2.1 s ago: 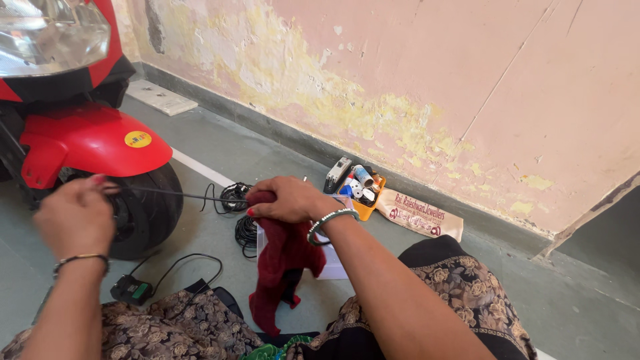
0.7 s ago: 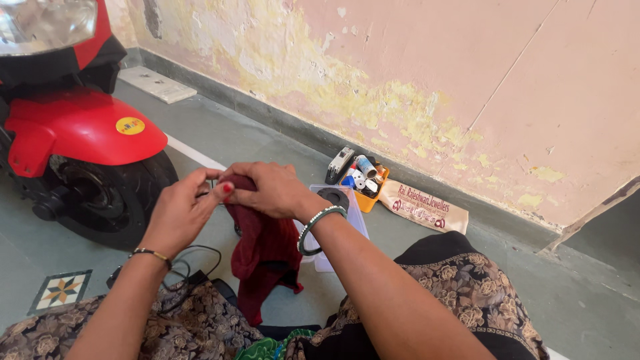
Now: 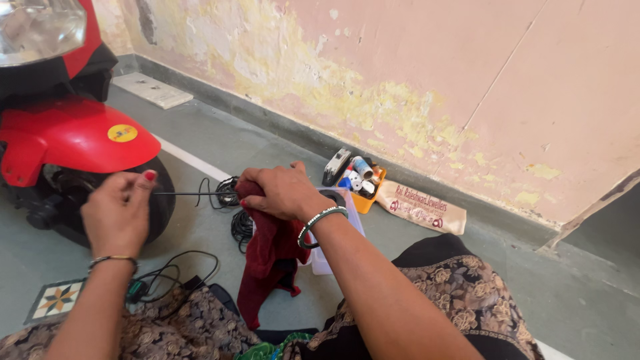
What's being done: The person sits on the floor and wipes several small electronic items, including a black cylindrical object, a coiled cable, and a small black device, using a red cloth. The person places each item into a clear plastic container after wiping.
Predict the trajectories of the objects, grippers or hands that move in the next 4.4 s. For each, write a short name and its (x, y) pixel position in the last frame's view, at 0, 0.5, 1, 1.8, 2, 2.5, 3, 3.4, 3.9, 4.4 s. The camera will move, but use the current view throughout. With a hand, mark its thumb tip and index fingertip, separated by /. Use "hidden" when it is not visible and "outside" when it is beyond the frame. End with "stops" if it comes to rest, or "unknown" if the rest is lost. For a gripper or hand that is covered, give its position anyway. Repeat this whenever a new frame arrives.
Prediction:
red and black cloth: (268, 250) (263, 261) (261, 263) (266, 279) (247, 279) (244, 270) (241, 284) (244, 287) (245, 281) (250, 284)
black power adapter with cord: (142, 288) (170, 289) (120, 288) (144, 288) (188, 286) (125, 285) (114, 285) (124, 290) (129, 288) (132, 289)
left hand: (151, 172)/(141, 183) (204, 203)/(206, 205) (215, 206)/(213, 212) (222, 209)/(221, 209) (197, 206)/(204, 212) (181, 215)/(189, 220) (162, 205)/(170, 212) (206, 224)/(208, 224) (200, 218)/(203, 225) (216, 229)/(215, 232)
right hand: (245, 205)/(242, 188) (234, 220)/(230, 199) (231, 218)/(221, 197) (239, 228)/(235, 176) (228, 227)/(224, 195) (233, 219)/(234, 179) (225, 248)/(216, 220) (222, 242)/(220, 202) (225, 243)/(219, 218) (228, 244)/(233, 204)

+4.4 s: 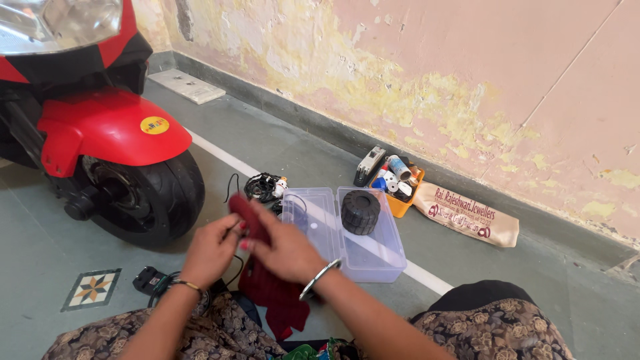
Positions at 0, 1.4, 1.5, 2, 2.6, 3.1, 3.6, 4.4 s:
black power adapter with cord: (153, 282) (145, 286) (144, 283) (207, 296) (183, 303) (176, 295) (194, 292) (203, 287)
left hand: (238, 225)/(237, 228) (241, 223)/(246, 215) (243, 230)/(250, 226) (250, 245)/(246, 259) (261, 164)/(276, 157) (259, 199)/(263, 223) (265, 142)/(284, 143) (277, 177)/(290, 205)
right hand: (249, 243)/(256, 200) (251, 240)/(254, 232) (253, 241)/(259, 233) (271, 247)/(266, 242) (234, 266)/(223, 268) (279, 206)/(271, 203) (255, 247)/(245, 237) (305, 174)/(295, 196)

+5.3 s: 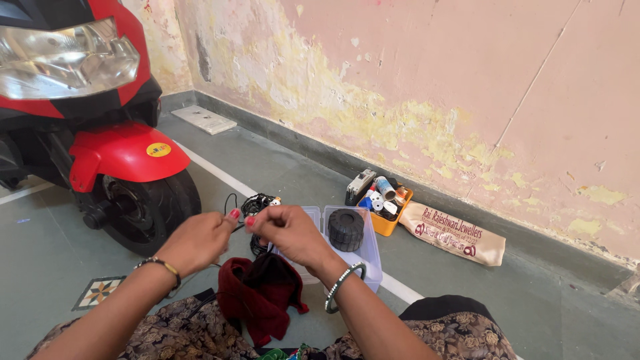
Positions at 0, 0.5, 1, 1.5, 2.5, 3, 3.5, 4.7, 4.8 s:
black power adapter with cord: (232, 226) (241, 229) (217, 215) (235, 232) (221, 204) (233, 225) (226, 201) (241, 272) (252, 282)
left hand: (233, 214)/(229, 235) (242, 188)/(256, 203) (226, 193)/(216, 191) (243, 213)/(247, 237) (237, 197)/(228, 203) (240, 200)/(246, 229) (224, 157)/(254, 165) (228, 141)/(257, 146) (224, 147)/(240, 141)
right hand: (250, 222)/(254, 234) (258, 213)/(233, 244) (227, 244)/(221, 254) (254, 215)/(244, 212) (228, 250)/(231, 265) (259, 213)/(250, 221) (241, 227)/(228, 232) (240, 255)/(231, 256) (232, 259)/(223, 260)

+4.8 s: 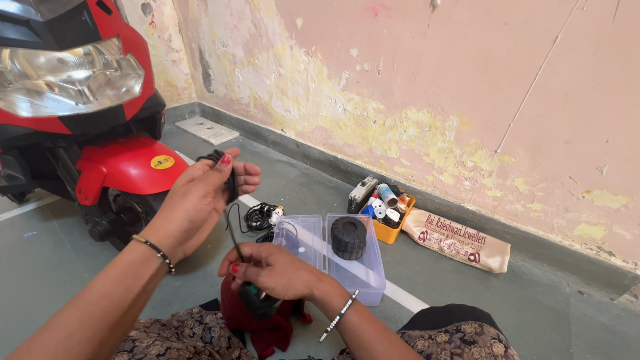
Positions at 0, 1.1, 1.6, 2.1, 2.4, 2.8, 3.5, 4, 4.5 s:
black power adapter with cord: (255, 295) (263, 232) (254, 232) (258, 247) (253, 258) (270, 260) (283, 266) (306, 244) (351, 267)
clear plastic container with hinged lid: (333, 257) (333, 257) (333, 257) (333, 257) (333, 257) (333, 257) (333, 257) (333, 257) (321, 266)
left hand: (226, 161)/(241, 154) (234, 194)/(236, 225) (239, 205)/(245, 229) (247, 248)/(257, 247) (244, 259)/(255, 258) (256, 258)/(264, 253) (267, 258)/(282, 273) (263, 263)/(261, 254) (333, 293)/(330, 259)
right hand: (234, 272)/(226, 273) (284, 198)/(244, 222) (269, 209)/(248, 224) (274, 225)/(255, 237) (259, 244)/(254, 250) (277, 243)/(275, 252) (298, 245)/(283, 260) (320, 222)/(311, 236) (371, 248)/(360, 260)

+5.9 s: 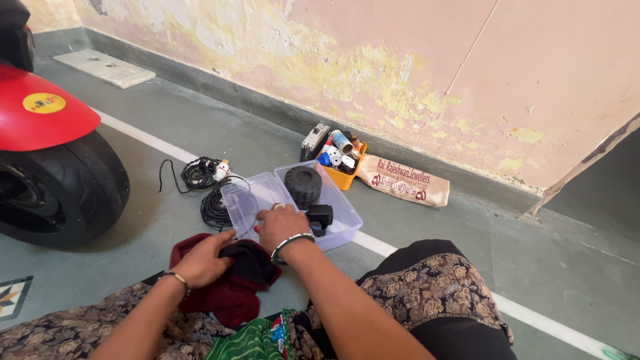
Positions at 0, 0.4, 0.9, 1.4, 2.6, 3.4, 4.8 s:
red and black cloth: (232, 278) (212, 268) (220, 254) (223, 250) (245, 44) (256, 151) (252, 186)
black cable bundle with white and yellow plugs: (203, 173) (203, 173) (203, 173) (203, 173) (197, 154) (220, 173) (208, 200)
left hand: (233, 260)/(237, 231) (203, 233)/(209, 220) (200, 222)/(218, 201) (212, 232)/(221, 203) (180, 169)/(177, 163) (221, 179)/(223, 149) (200, 192)/(209, 179)
right hand: (259, 229)/(260, 218) (207, 246)/(221, 218) (244, 218)/(243, 226) (250, 215)/(249, 226) (312, 78)/(279, 78) (246, 159)/(243, 159) (236, 185)/(237, 182)

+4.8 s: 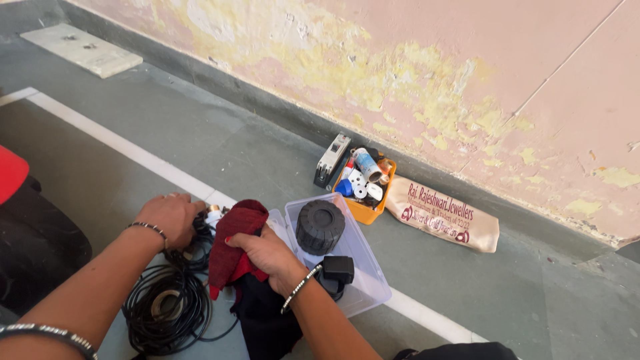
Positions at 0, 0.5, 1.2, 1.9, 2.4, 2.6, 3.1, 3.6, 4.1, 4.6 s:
red and black cloth: (248, 270) (251, 268) outside (208, 354) (210, 338) (160, 337) (201, 333) (186, 345) outside (182, 348)
black cable bundle with white and yellow plugs: (198, 235) (185, 234) (183, 233) (160, 261) (154, 261) (157, 241) (155, 262) (179, 237) (179, 242) (152, 269)
left hand: (187, 230)/(199, 210) (182, 215)/(168, 196) (154, 290)/(163, 306) (154, 302)/(152, 287) (159, 304)/(160, 302) (145, 275)/(156, 294) (164, 286)/(173, 287) (161, 305)/(162, 313) (150, 328)/(138, 340) (137, 333)/(133, 331)
right hand: (230, 238)/(232, 225) (237, 235)/(240, 220) outside/(169, 320) (171, 310)/(172, 289) (177, 298)/(175, 284) (164, 329)/(164, 288) (183, 303)/(185, 282) (170, 345)/(179, 309) outside/(187, 320) (159, 325)/(157, 308)

